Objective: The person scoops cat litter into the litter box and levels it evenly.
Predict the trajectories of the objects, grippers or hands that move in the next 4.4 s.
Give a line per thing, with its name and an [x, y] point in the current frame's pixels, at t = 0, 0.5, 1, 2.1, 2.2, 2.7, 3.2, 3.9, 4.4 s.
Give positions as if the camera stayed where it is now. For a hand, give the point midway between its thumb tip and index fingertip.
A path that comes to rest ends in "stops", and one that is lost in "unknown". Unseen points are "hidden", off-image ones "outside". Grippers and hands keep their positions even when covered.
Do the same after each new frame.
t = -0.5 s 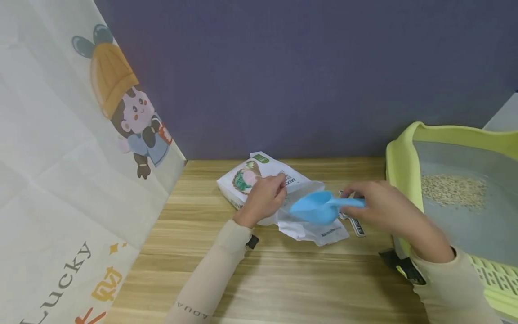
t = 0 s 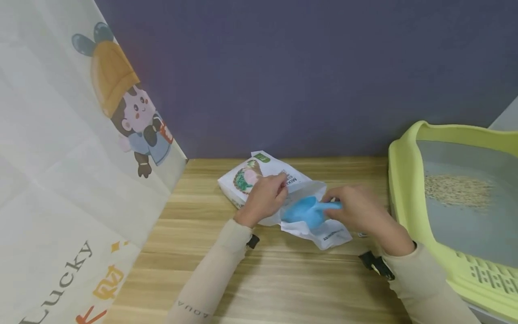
blue plastic scoop: [308, 212] [297, 209] [295, 208] [306, 207] [307, 207] [310, 206] [317, 206] [343, 185] [355, 159]
right hand: [327, 211] [314, 209] [312, 212] [331, 215] [332, 214] [336, 212] [345, 215] [375, 199] [389, 177]

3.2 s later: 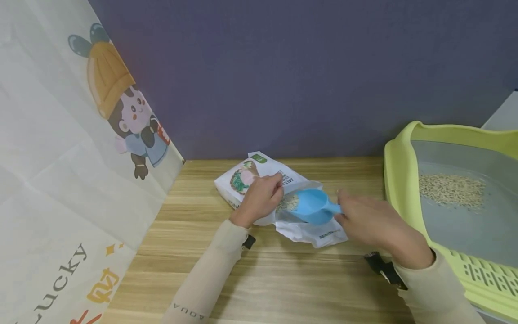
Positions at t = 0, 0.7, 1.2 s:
blue plastic scoop: [314, 206] [340, 185] [351, 159]
right hand: [342, 214] [371, 198] [385, 176]

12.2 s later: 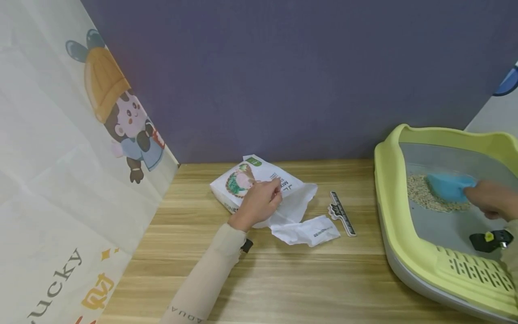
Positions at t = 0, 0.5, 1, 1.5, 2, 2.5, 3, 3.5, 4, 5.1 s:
blue plastic scoop: hidden hidden [443, 134] [369, 136] [324, 156] [331, 174] [326, 176] [323, 177] [333, 181] [333, 181]
left hand: [281, 196] [282, 196] [282, 197] [283, 198] [284, 198] [285, 199] [286, 199] [285, 199] [286, 199] [290, 235]

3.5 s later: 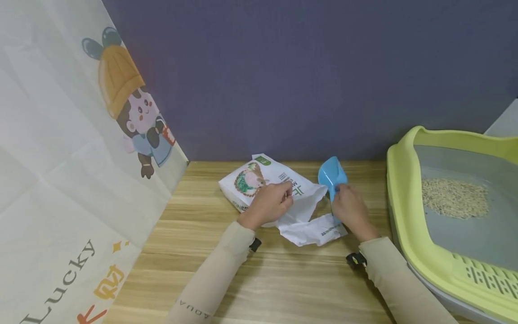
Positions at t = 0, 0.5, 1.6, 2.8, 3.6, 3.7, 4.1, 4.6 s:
blue plastic scoop: [333, 178] [343, 183] stops
white cat litter bag: [279, 195] [280, 195] [278, 195] [272, 190] [270, 189] stops
left hand: [293, 199] [294, 199] [297, 235] [267, 207] [261, 196] [259, 194] [249, 185] [252, 194]
right hand: [342, 193] [342, 212] [347, 210] [312, 204] [319, 203] unknown

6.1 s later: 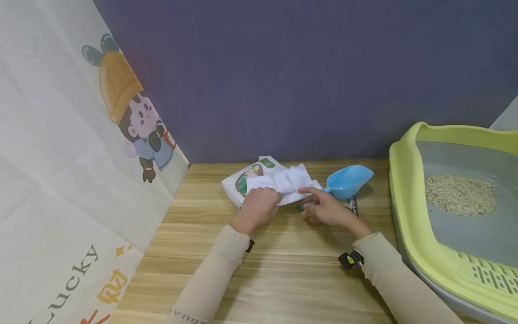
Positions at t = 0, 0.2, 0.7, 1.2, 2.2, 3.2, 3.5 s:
black and white bag clip: [353, 205] [353, 205] [353, 205] [355, 221] [333, 234] [306, 197] [303, 204]
right hand: [304, 199] [305, 199] [307, 200] [347, 213] [336, 223] [316, 197] [310, 210]

